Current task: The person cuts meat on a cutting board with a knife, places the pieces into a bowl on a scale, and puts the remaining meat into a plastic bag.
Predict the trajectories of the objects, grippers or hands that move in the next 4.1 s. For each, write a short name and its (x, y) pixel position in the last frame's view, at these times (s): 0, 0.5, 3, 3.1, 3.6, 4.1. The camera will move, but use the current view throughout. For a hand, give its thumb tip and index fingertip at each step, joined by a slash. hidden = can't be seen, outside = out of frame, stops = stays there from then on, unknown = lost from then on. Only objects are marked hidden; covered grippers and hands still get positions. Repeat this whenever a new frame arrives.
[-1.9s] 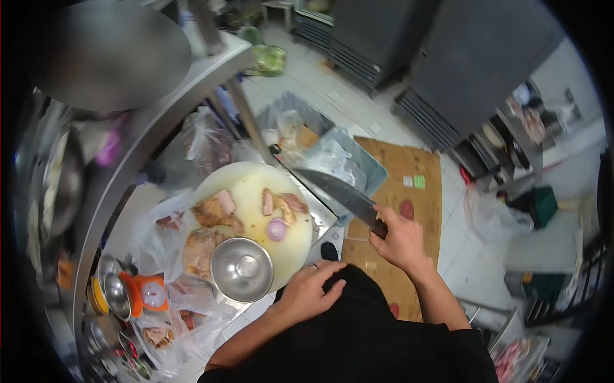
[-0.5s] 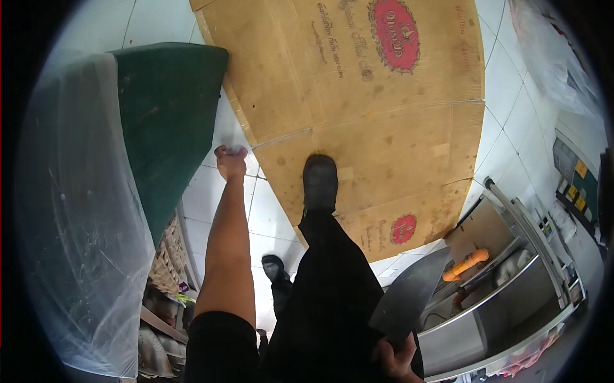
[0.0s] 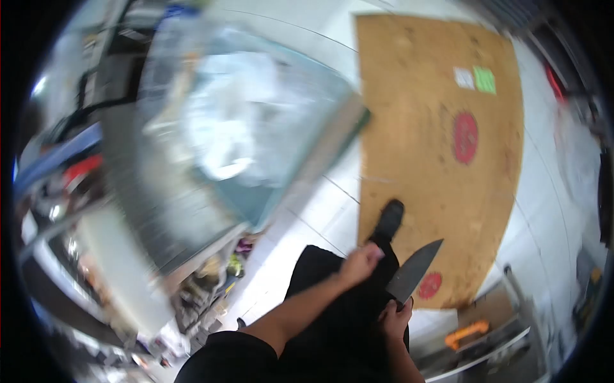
large kitchen knife: (413, 275) (418, 297) (121, 335) (122, 324) (101, 325) (87, 339)
small red onion piece: (376, 252) (96, 314) (167, 348) hidden hidden hidden
left hand: (377, 253)/(377, 251) (111, 341)/(87, 327) (172, 359)/(178, 354) (168, 362)/(170, 360) (123, 350)/(115, 342) (113, 309)/(100, 291)
right hand: (391, 297)/(397, 293) (400, 329)/(406, 325) (139, 357)/(137, 350) (142, 348)/(138, 342) (128, 356)/(123, 348) (115, 382)/(110, 371)

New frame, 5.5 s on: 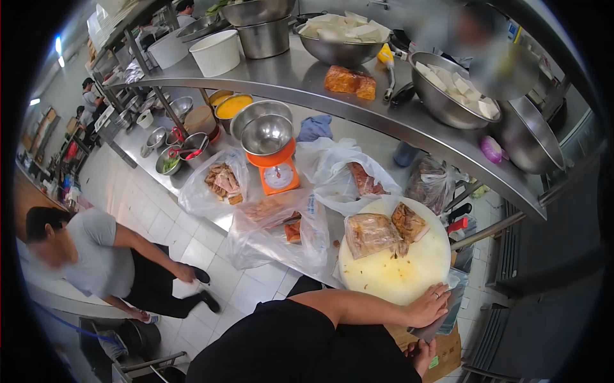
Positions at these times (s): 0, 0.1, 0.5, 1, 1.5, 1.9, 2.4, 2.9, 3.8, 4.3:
large kitchen knife: (434, 321) (433, 321) (402, 250) (403, 257) (434, 269) (450, 291) (454, 280) (449, 260) (454, 266) (437, 251)
browned roast pork chunk: (410, 222) (410, 222) (410, 222) (410, 222) (413, 226) (419, 257) (416, 264) (414, 265) (413, 268) (410, 268)
bunch of pork trimmings: (436, 304) (437, 303) (368, 218) (219, 180) hidden hidden hidden hidden hidden hidden
left hand: (444, 308)/(448, 291) (445, 306)/(448, 288) (372, 208)/(369, 202) (202, 150)/(195, 153) (426, 234)/(412, 207) (438, 260)/(424, 242) (434, 254)/(441, 250) (432, 253)/(439, 249) (429, 252)/(434, 246) (430, 252)/(432, 246)
right hand: (421, 338)/(425, 333) (422, 337)/(426, 332) (394, 307)/(396, 295) (399, 295)/(402, 285) (429, 294)/(429, 295) (447, 314)/(445, 313) (457, 299)/(456, 306) (451, 276)/(448, 285) (457, 292)/(453, 297) (431, 286)/(436, 275)

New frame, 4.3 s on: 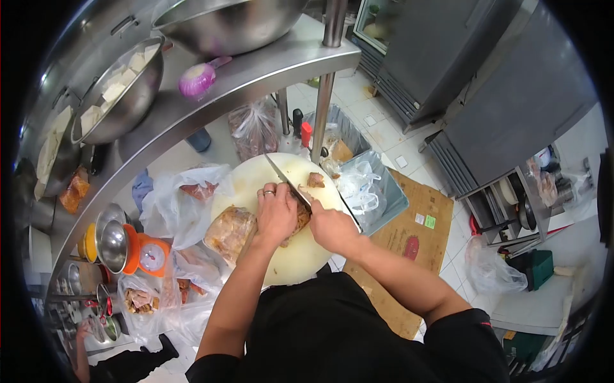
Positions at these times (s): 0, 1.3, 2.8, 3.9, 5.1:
large kitchen knife: (292, 187) (309, 208) (304, 219) (304, 216) (317, 221)
browned roast pork chunk: (296, 216) (305, 225) (122, 250) (115, 244) (304, 231)
left hand: (288, 194)/(285, 187) (304, 236)/(300, 209) (119, 241)/(112, 241) (116, 240)/(97, 237) (299, 220)/(297, 205)
right hand: (319, 219)/(317, 204) (337, 236)/(343, 235) (325, 243)/(329, 235) (322, 243)/(329, 237) (342, 234)/(355, 227)

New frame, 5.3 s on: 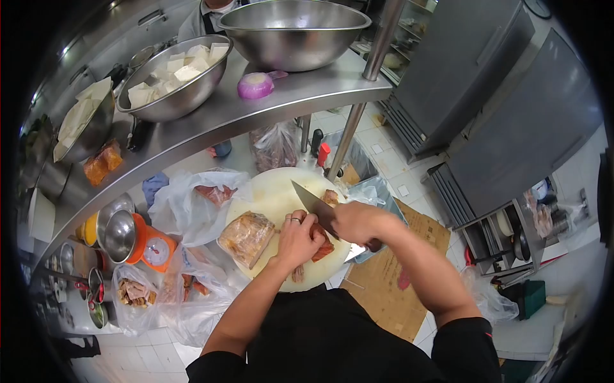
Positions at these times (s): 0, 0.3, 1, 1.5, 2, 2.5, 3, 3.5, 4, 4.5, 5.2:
large kitchen knife: (318, 209) (319, 212) (333, 203) (344, 219) (342, 231) (323, 217) (323, 216) (332, 212) (341, 237) (323, 226) (305, 218)
browned roast pork chunk: (319, 243) (319, 243) (317, 238) (308, 227) (311, 229) (310, 228) (307, 228) (299, 230) (309, 238) stops
left hand: (316, 230)/(315, 219) (314, 229)/(312, 217) (316, 230)/(312, 215) (305, 207)/(307, 215) (313, 225)/(311, 208) (312, 224)/(308, 209) (310, 225)/(303, 204) (306, 247)/(282, 214) (306, 228)/(303, 215) (309, 230)/(307, 221) (309, 230)/(305, 221)
right hand: (335, 225)/(346, 230) (339, 227)/(351, 231) (357, 222)/(363, 222) (366, 242)/(372, 241) (362, 243)/(370, 254) (340, 238)/(346, 244) (343, 236)/(348, 233) (354, 238)/(361, 235) (363, 257)/(369, 254) (345, 245)/(354, 243) (333, 246)/(334, 242)

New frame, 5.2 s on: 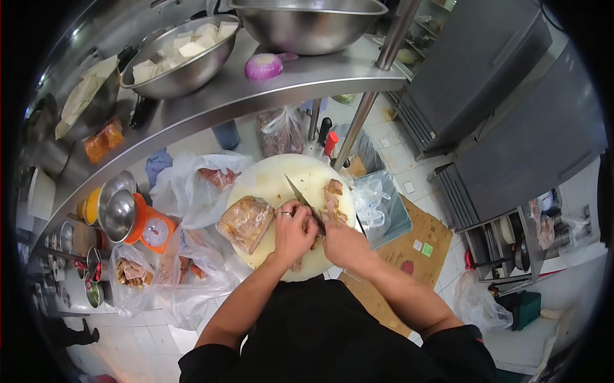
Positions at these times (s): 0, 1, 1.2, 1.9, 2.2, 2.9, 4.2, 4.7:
large kitchen knife: (307, 207) (325, 217) (326, 217) (327, 218) (332, 216) (321, 218) (316, 218) (338, 195)
browned roast pork chunk: (309, 230) (120, 192) (117, 214) (121, 218) (123, 217) (190, 293) (188, 281) (188, 281)
bunch of pork trimmings: (333, 199) (333, 199) hidden hidden hidden hidden hidden (334, 216)
left hand: (311, 219)/(307, 210) (132, 203)/(124, 190) (122, 212)/(114, 205) (125, 217)/(116, 202) (123, 218)/(117, 204) (179, 296)/(189, 281) (194, 284)/(195, 290) (340, 242)/(310, 198)
right hand: (334, 238)/(335, 233) (342, 238)/(346, 238) (339, 240)/(343, 241) (337, 242)/(341, 243) (342, 240)/(342, 238) (334, 244)/(338, 243) (339, 241)/(337, 231) (363, 229)/(364, 224)

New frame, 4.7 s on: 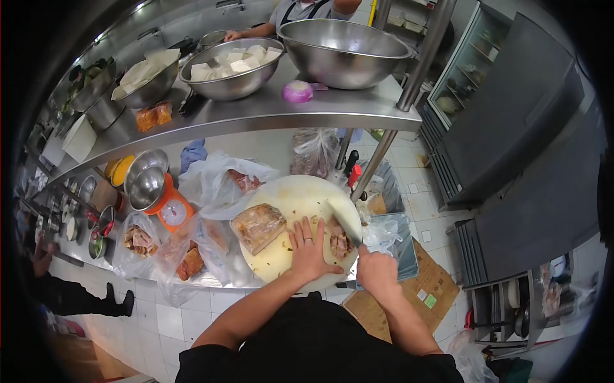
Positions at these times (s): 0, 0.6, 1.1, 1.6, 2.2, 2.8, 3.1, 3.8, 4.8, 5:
large kitchen knife: (346, 222) (362, 246) (316, 249) (306, 220) (274, 219) (324, 228) (318, 235) (324, 235) (338, 277) (342, 272)
plastic-wrapped pork block: (258, 228) (258, 228) (258, 228) (258, 228) (258, 228) (258, 228) (258, 228) (287, 226) stops
bunch of pork trimmings: (340, 241) (334, 258) (326, 253) (297, 214) (153, 218) (138, 242) stops
left hand: (339, 266)/(321, 219) (332, 278)/(323, 243) (338, 257)/(323, 236) (301, 207)/(289, 194) (138, 211)/(145, 199) (114, 249)/(112, 251) (109, 212)/(97, 206) (282, 247)/(266, 209) (273, 226)/(268, 211) (285, 232)/(270, 213)
right hand: (362, 259)/(365, 254) (380, 270)/(378, 269) (339, 283)/(338, 286) (318, 261)/(319, 254) (290, 249)/(289, 248) (332, 252)/(333, 255) (327, 265)/(328, 267) (340, 255)/(350, 252) (356, 301)/(367, 306) (354, 298)/(363, 301)

